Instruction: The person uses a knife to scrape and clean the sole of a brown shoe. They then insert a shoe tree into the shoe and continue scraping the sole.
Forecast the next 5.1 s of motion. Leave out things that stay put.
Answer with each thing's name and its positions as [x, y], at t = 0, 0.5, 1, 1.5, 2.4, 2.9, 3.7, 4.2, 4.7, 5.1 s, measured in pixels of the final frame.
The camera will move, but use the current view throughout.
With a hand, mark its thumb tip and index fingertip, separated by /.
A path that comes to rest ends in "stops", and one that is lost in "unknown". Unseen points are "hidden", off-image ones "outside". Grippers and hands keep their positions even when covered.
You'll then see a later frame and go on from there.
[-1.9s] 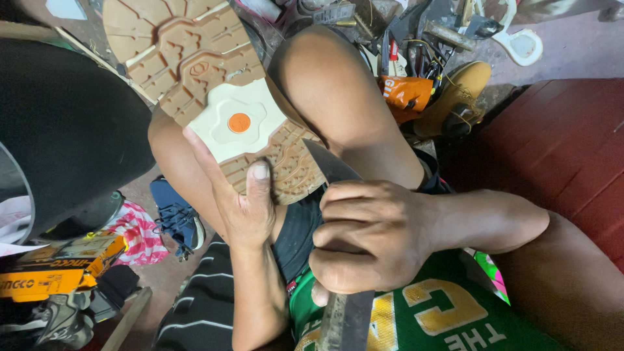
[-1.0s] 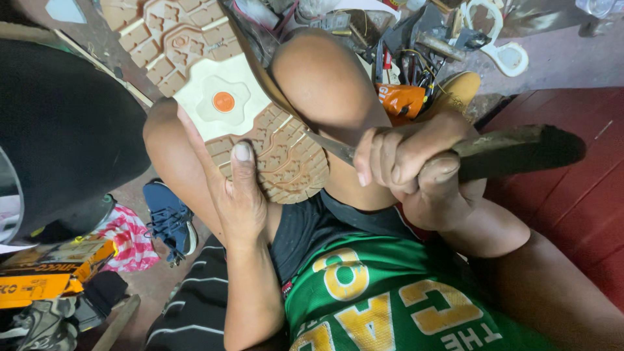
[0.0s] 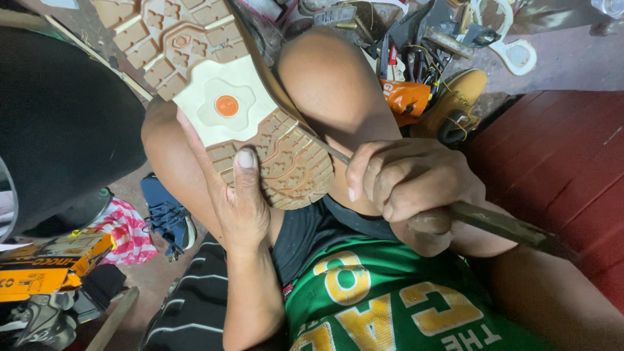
tan boot with brown and cream tread sole: [216, 92] [217, 88] [220, 87] [220, 85] [217, 88] [215, 88] [202, 85] [201, 88] [206, 91] [212, 86]
knife with long dark handle: [429, 200] [425, 164] [426, 159] [420, 174] [362, 241] [341, 228] [462, 170] [443, 169] [449, 165] [447, 166]
left hand: [244, 154]/[187, 116] [243, 148]/[187, 114] [245, 144]/[190, 111] [251, 141]/[194, 111] [244, 148]/[193, 115] [249, 145]/[190, 114] [221, 141]/[180, 106] [224, 144]/[179, 108] [231, 150]/[187, 112] [242, 146]/[189, 114]
right hand: [424, 219]/[394, 210] [452, 183]/[404, 178] [447, 172]/[407, 180] [437, 199]/[393, 180] [334, 290]/[335, 249] [306, 272]/[313, 235] [494, 193]/[431, 188] [466, 185]/[416, 179] [464, 180]/[422, 203] [453, 165]/[416, 196]

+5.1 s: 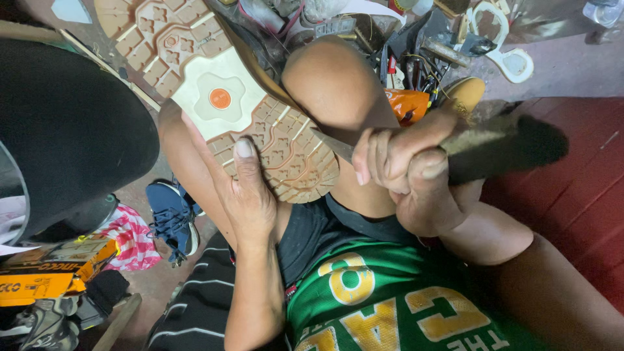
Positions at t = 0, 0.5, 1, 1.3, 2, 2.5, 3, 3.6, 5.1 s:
knife with long dark handle: [434, 159] [431, 150] [410, 134] [386, 119] [399, 126] [422, 243] [338, 240] [327, 234] [303, 226]
left hand: [242, 146]/[192, 117] [243, 143]/[199, 115] [239, 139]/[195, 112] [243, 143]/[199, 110] [247, 133]/[193, 110] [240, 137]/[195, 108] [241, 144]/[193, 113] [242, 142]/[193, 112] [246, 129]/[197, 101]
right hand: [436, 156]/[407, 191] [396, 166]/[399, 174] [398, 137]/[384, 147] [362, 110]/[361, 133] [406, 139]/[387, 136] [388, 277]/[375, 249] [299, 276]/[312, 240] [285, 268]/[299, 236] [276, 241]/[287, 234]

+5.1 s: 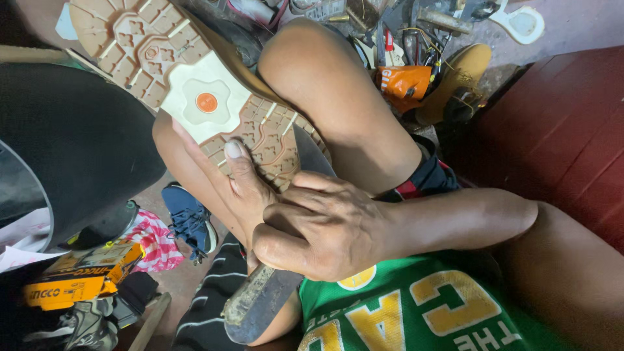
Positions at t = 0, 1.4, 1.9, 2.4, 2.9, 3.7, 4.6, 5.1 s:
tan boot with brown and cream tread sole: [200, 96] [193, 98] [185, 107] [193, 101] [192, 101] [195, 98] [195, 101] [190, 103]
knife with long dark handle: [295, 234] [446, 133] [403, 145] [398, 142] [389, 126] [380, 225] [319, 242] [282, 232]
left hand: [228, 140]/[177, 116] [224, 153]/[178, 131] [221, 161]/[174, 136] [233, 157]/[173, 135] [238, 155]/[174, 136] [241, 154]/[174, 137] stops
right hand: [269, 253]/[279, 245] [437, 129]/[397, 147] [402, 156]/[396, 186] [391, 147]/[384, 170] [379, 130]/[365, 138] [344, 272]/[355, 239] [301, 271]/[295, 256] [264, 238]/[266, 239]

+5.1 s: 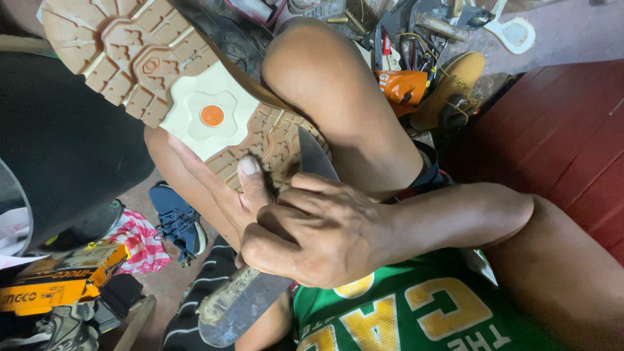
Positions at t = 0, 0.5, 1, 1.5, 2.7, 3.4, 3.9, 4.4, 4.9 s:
tan boot with brown and cream tread sole: [194, 101] [195, 97] [187, 95] [191, 87] [194, 89] stops
knife with long dark handle: [288, 239] [285, 236] [538, 148] [461, 166] [420, 162] [424, 166] [354, 241] [333, 250] [322, 245]
left hand: [250, 160]/[177, 139] [245, 155]/[175, 136] [231, 158]/[174, 130] [238, 137]/[169, 114] [246, 141]/[168, 113] [245, 139]/[176, 112] [246, 137]/[175, 112] [250, 142]/[179, 121] [256, 142]/[180, 120]
right hand: [268, 244]/[271, 245] [268, 245]/[271, 240] [470, 171]/[430, 167] [483, 180]/[424, 175] [430, 168]/[396, 185] [436, 193]/[400, 189] [317, 272]/[323, 246] [300, 284]/[303, 254] [284, 272]/[293, 248]

